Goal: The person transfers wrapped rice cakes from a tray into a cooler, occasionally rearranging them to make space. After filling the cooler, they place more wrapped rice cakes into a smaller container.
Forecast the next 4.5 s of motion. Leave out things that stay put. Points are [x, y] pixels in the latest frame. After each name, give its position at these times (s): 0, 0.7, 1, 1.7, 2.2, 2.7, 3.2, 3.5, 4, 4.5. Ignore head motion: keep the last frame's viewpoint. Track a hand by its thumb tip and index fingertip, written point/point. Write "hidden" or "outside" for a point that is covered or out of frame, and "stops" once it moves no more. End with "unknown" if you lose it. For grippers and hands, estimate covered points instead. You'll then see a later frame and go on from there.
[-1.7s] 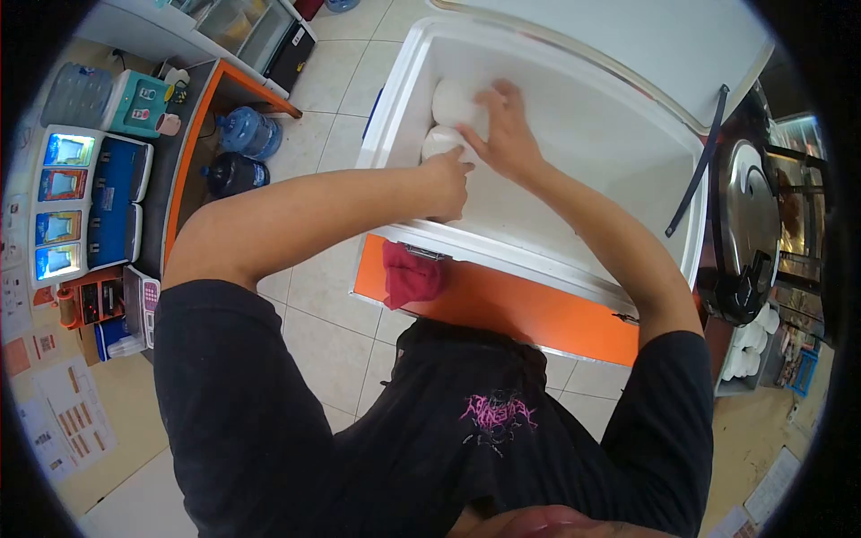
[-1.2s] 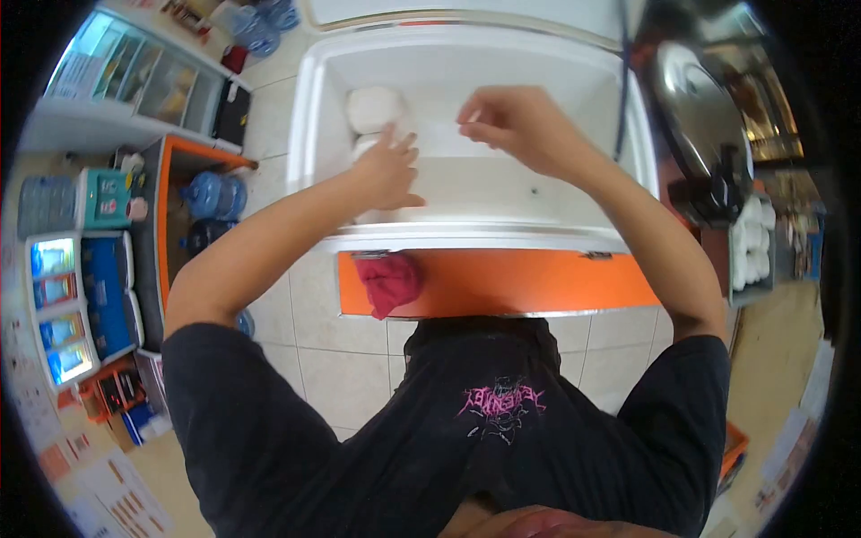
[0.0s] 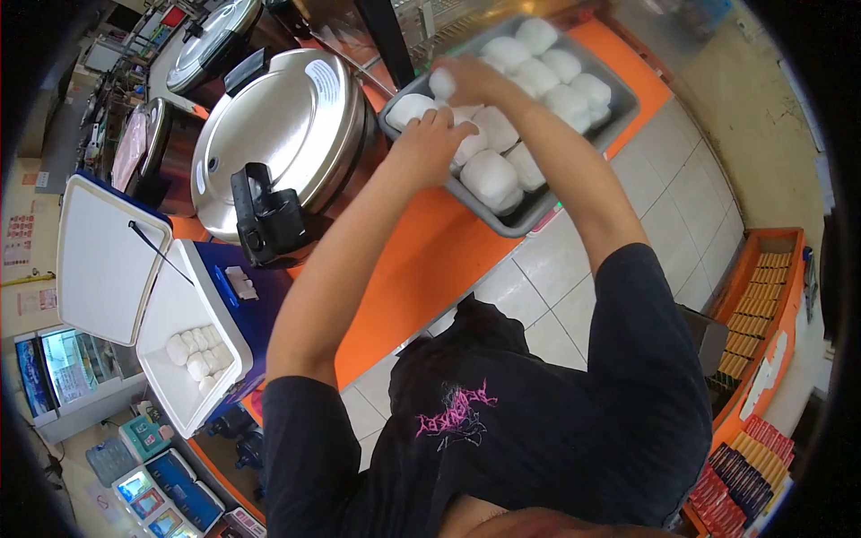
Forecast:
white wrapped rice cake: [465, 139] [434, 148] [222, 367] [210, 385] [201, 396] [200, 395] [200, 395] [200, 395] [200, 395] hidden
white wrapped rice cake: [444, 83] [528, 167] [476, 235] [180, 370] [188, 376] [190, 374] [190, 374] [190, 374] [190, 374] hidden
white wrapped rice cake: [410, 112] hidden hidden hidden hidden hidden [403, 111] [390, 118] [209, 452] [167, 412]
white wrapped rice cake: [488, 176] [488, 176] hidden hidden hidden hidden [495, 160] [586, 172] [157, 391] [170, 348]
left hand: [437, 157]/[471, 132] [422, 176]/[448, 110] [228, 411]/[196, 348] [203, 407]/[197, 385] [192, 408]/[200, 409] [232, 446]/[240, 429] [436, 121]/[434, 87] [452, 129]/[438, 91] [214, 465]/[215, 426] [175, 418]/[165, 405]
right hand: [452, 103]/[430, 62] [534, 182]/[503, 146] [464, 207]/[433, 185] [167, 382]/[176, 353] [182, 376]/[191, 363] [404, 212]/[405, 184] [515, 192]/[485, 148] [603, 200]/[593, 117] [172, 419]/[147, 372] [180, 363]/[168, 335]

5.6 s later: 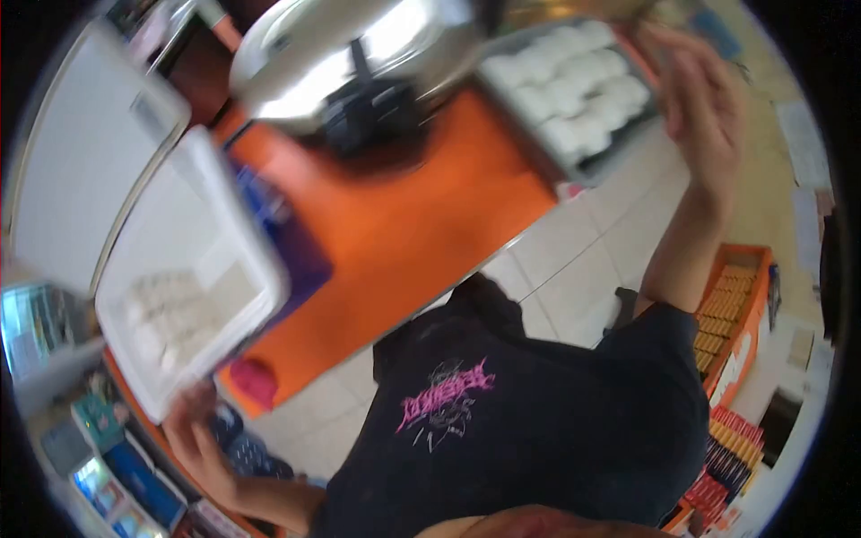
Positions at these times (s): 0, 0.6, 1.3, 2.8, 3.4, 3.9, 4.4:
white wrapped rice cake: hidden [585, 28] [620, 31] [693, 172] [145, 353] [162, 368] [160, 363]
white wrapped rice cake: hidden hidden hidden [643, 75] [225, 488] [127, 431] [136, 305]
left hand: [193, 418]/[182, 393] [665, 157]/[661, 144] [637, 60]/[620, 58] [663, 95]/[636, 69] [221, 516]/[196, 473] [131, 447]/[109, 424] [139, 322]/[131, 304]
right hand: [686, 62]/[651, 41] [590, 31]/[601, 20] [647, 29]/[627, 29] [705, 199]/[690, 142] [125, 404]/[134, 342] [168, 385]/[152, 352] [160, 385]/[157, 361]

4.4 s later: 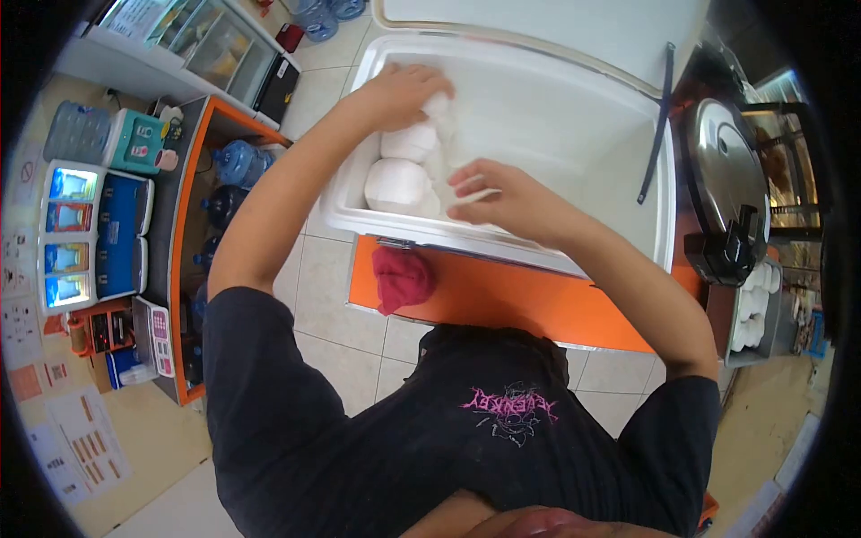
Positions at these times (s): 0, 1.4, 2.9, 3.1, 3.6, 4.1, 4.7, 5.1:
white wrapped rice cake: [430, 102] [415, 91] stops
left hand: [423, 119]/[444, 98] [460, 181]/[463, 165] [472, 199]/[471, 197] [457, 209]/[453, 204] [468, 214]/[463, 202] [463, 203]/[459, 185] [554, 209]/[553, 189] [659, 378]/[670, 358]
right hand: [456, 215]/[457, 185] [633, 366]/[637, 348] [586, 316]/[582, 308] [590, 323]/[586, 316] [583, 315]/[581, 300] [586, 313]/[584, 298] [580, 331]/[577, 326] [725, 369]/[721, 363]

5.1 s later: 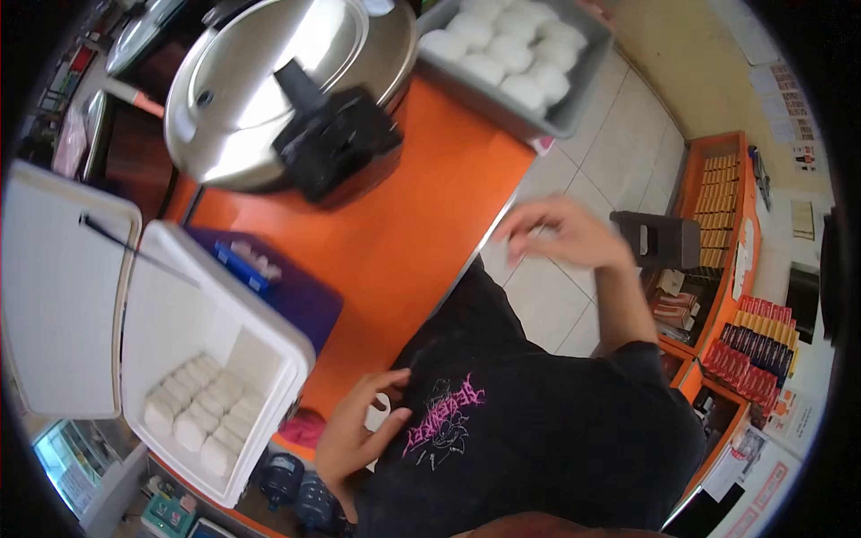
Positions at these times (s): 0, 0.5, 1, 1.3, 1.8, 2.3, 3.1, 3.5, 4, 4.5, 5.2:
white wrapped rice cake: hidden outside [640, 10] [679, 84] [664, 57] [194, 411] [185, 425] [185, 447] stops
pair of white wrapped rice cakes: hidden [582, 21] [587, 30] [571, 37] [537, 37] [208, 464] [209, 468] stops
white wrapped rice cake: hidden hidden hidden hidden hidden hidden hidden hidden hidden [551, 9] outside
left hand: [407, 413]/[402, 374] [593, 178]/[580, 150] [584, 31]/[582, 10] [571, 49]/[571, 37] [552, 28]/outside [219, 478]/[194, 470] [222, 485]/[212, 485] [216, 487]/[207, 487] [258, 521]/[248, 520] [477, 296]/[466, 270] outside
right hand: [512, 248]/[500, 243] outside [661, 6]/outside [701, 83]/[674, 61] [687, 52]/[656, 21] [180, 473]/[163, 428] [179, 451]/[176, 411] [182, 465]/[186, 453] [244, 516]/[250, 510] [560, 36]/[551, 17] outside

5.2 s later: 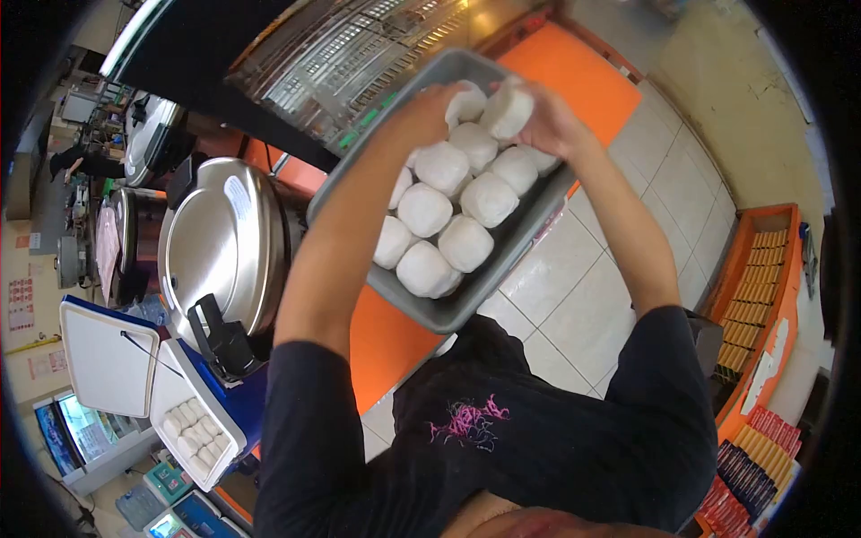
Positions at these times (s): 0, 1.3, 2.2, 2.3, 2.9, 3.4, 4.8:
white wrapped rice cake: [464, 104] [346, 388] [344, 403] [340, 412] [283, 483] [255, 501] [174, 478]
white wrapped rice cake: [507, 110] [528, 186] [541, 183] [550, 200] [183, 463] [232, 430] hidden
white wrapped rice cake: [514, 169] [514, 169] [518, 151] [526, 137] [189, 413] [254, 417] hidden
left hand: [441, 112]/[460, 79] [330, 391]/[347, 352] [334, 403]/[346, 371] [335, 408]/[345, 380] [285, 483]/[287, 464] [258, 503]/[259, 488] [175, 488]/[166, 468]
right hand: [508, 98]/[481, 91] [507, 207]/[487, 176] [537, 183]/[491, 152] [512, 173]/[486, 169] [185, 476]/[178, 450] [226, 438]/[233, 432] [230, 408]/[225, 400]

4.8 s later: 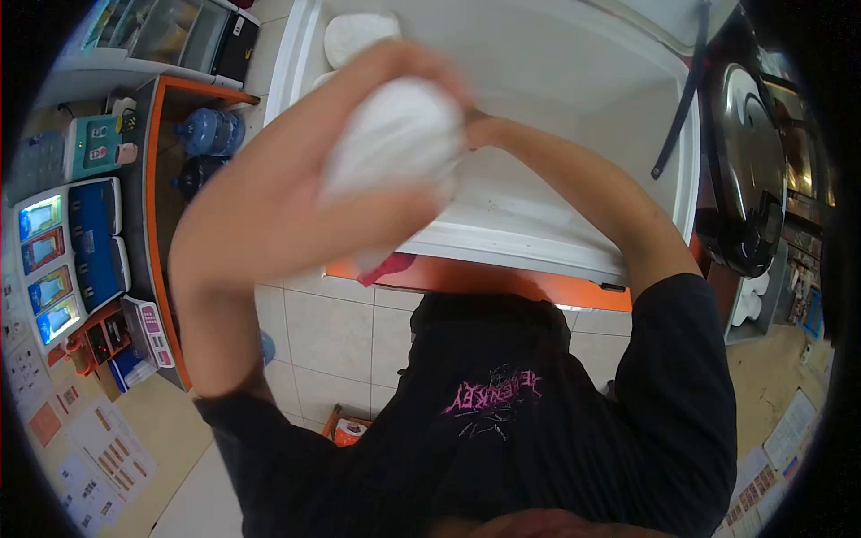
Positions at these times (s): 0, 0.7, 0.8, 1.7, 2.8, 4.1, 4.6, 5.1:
white wrapped rice cake: [397, 155] [446, 87] [445, 90] [441, 96] [457, 103] stops
white wrapped rice cake: hidden hidden hidden hidden [806, 330] [797, 310] [781, 386] [754, 429]
left hand: [454, 223]/[448, 97] [460, 119]/[474, 99] [452, 139]/[453, 129] [365, 280]/[386, 233] [705, 396]/[713, 382] [782, 298]/[793, 280] [736, 364]/[744, 331] [680, 394]/[695, 338]
right hand: [451, 138]/[432, 117] [473, 127]/[475, 112] [459, 129]/[457, 107] [450, 121]/[456, 101] [758, 362]/[753, 353] [757, 337]/[748, 323] [760, 343]/[751, 327] [756, 340]/[751, 319]

